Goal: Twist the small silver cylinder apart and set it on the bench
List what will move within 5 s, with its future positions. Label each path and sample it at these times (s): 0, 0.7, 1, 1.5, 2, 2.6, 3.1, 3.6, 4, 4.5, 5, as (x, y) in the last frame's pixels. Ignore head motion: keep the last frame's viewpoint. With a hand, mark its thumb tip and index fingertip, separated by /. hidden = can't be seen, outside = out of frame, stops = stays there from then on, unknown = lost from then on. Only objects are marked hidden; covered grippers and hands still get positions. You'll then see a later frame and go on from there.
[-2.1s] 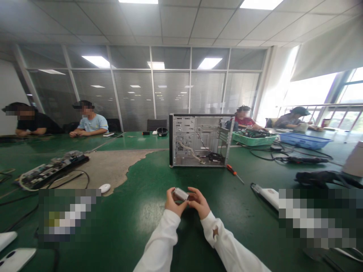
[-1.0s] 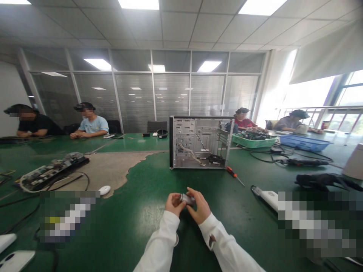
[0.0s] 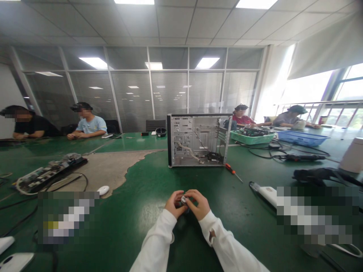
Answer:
small silver cylinder: (183, 200) (185, 201) (176, 196) (176, 197) (178, 199) (180, 201) (210, 205) (243, 210) (272, 213) stops
left hand: (187, 207)/(183, 193) (188, 209)/(185, 195) (179, 202)/(176, 189) (173, 206)/(173, 190) unknown
right hand: (188, 200)/(184, 197) (193, 193)/(191, 193) (194, 198)/(192, 199) (203, 199)/(196, 194) (201, 199)/(195, 195) (187, 208)/(183, 192) (214, 212)/(209, 205) (254, 203)/(249, 193) (191, 206)/(184, 199) (238, 208)/(231, 207) (280, 208)/(272, 205)

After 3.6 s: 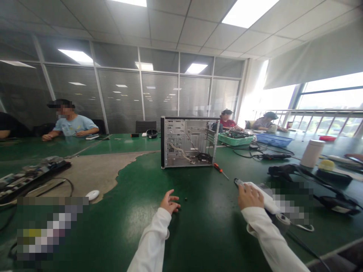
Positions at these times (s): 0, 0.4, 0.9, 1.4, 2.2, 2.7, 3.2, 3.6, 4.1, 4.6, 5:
small silver cylinder: (230, 203) (252, 204) stops
small silver cylinder: (282, 224) (282, 224) (282, 224) hidden hidden hidden (179, 193) (181, 192) (182, 192) (176, 190) (176, 192)
left hand: (178, 204)/(173, 191) (177, 204)/(173, 191) (178, 203)/(174, 191) (179, 202)/(174, 191) (178, 203)/(173, 191) (178, 203)/(173, 191) (174, 199)/(171, 189) (178, 203)/(174, 184) (178, 205)/(182, 191) (176, 197)/(168, 187) (175, 193)/(170, 190)
right hand: (239, 196)/(235, 188) (185, 204)/(178, 198) (226, 202)/(220, 202) (259, 199)/(253, 197) (266, 208)/(265, 201) (246, 214)/(240, 206) (176, 199)/(176, 185) (182, 202)/(180, 186) (179, 201)/(180, 185) (177, 201)/(179, 187) (176, 198)/(179, 190)

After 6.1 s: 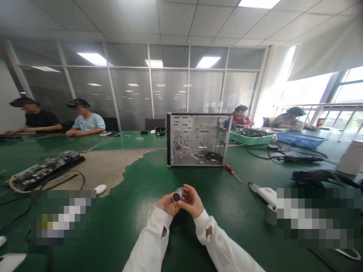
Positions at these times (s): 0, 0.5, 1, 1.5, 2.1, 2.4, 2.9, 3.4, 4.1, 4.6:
right hand: (179, 203)/(184, 187) (183, 209)/(183, 187) (182, 210)/(183, 185) (180, 209)/(184, 186) (180, 211)/(180, 189) (180, 210)/(182, 189) (184, 199)/(185, 191) (186, 195)/(184, 194) (185, 198)/(184, 199) (185, 196)/(183, 198)

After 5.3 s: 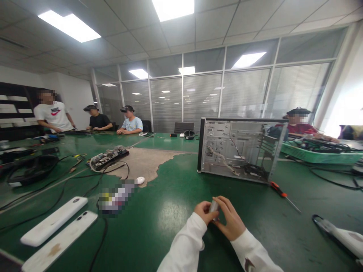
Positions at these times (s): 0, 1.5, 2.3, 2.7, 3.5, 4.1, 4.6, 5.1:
small silver cylinder: (214, 207) (216, 213) (207, 206) (207, 207) (208, 207) (215, 215) (281, 250) outside
left hand: (219, 212)/(215, 208) (221, 225)/(218, 211) (211, 214)/(207, 202) (206, 216)/(207, 201) (204, 214)/(207, 203) (207, 214)/(210, 204) (206, 211)/(209, 202) (206, 207)/(207, 199)
right hand: (216, 217)/(214, 200) (221, 209)/(218, 209) (228, 207)/(229, 206) (235, 205)/(236, 203) (221, 212)/(217, 204) (215, 219)/(211, 205) unknown

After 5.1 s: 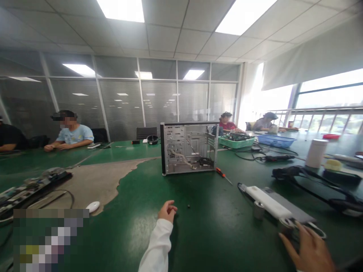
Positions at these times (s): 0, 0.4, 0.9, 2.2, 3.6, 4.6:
small silver cylinder: (259, 210) (259, 210) (259, 210) (259, 210) (259, 210) (237, 205)

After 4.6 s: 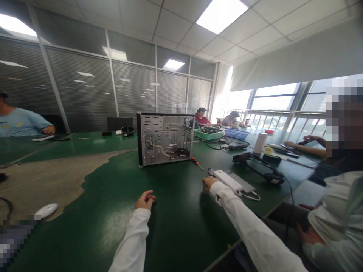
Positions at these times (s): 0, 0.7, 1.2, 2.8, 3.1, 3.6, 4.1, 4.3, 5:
small silver cylinder: (206, 187) (153, 193) (151, 194) (155, 189) (155, 188) (154, 192) (154, 191) (153, 193) (147, 195)
left hand: (151, 198)/(152, 192) (153, 200)/(150, 190) (152, 199)/(150, 192) (151, 195)/(152, 191) (151, 195)/(151, 192) (157, 198)/(154, 190) (151, 196)/(151, 189) (148, 190)/(151, 190) (153, 198)/(150, 191)
right hand: (201, 183)/(201, 178) (159, 201)/(155, 183) (157, 203)/(151, 187) (157, 187)/(154, 194) (160, 184)/(153, 195) (156, 188)/(150, 200) (152, 198)/(156, 188) (151, 204)/(156, 185) (158, 205)/(151, 184)

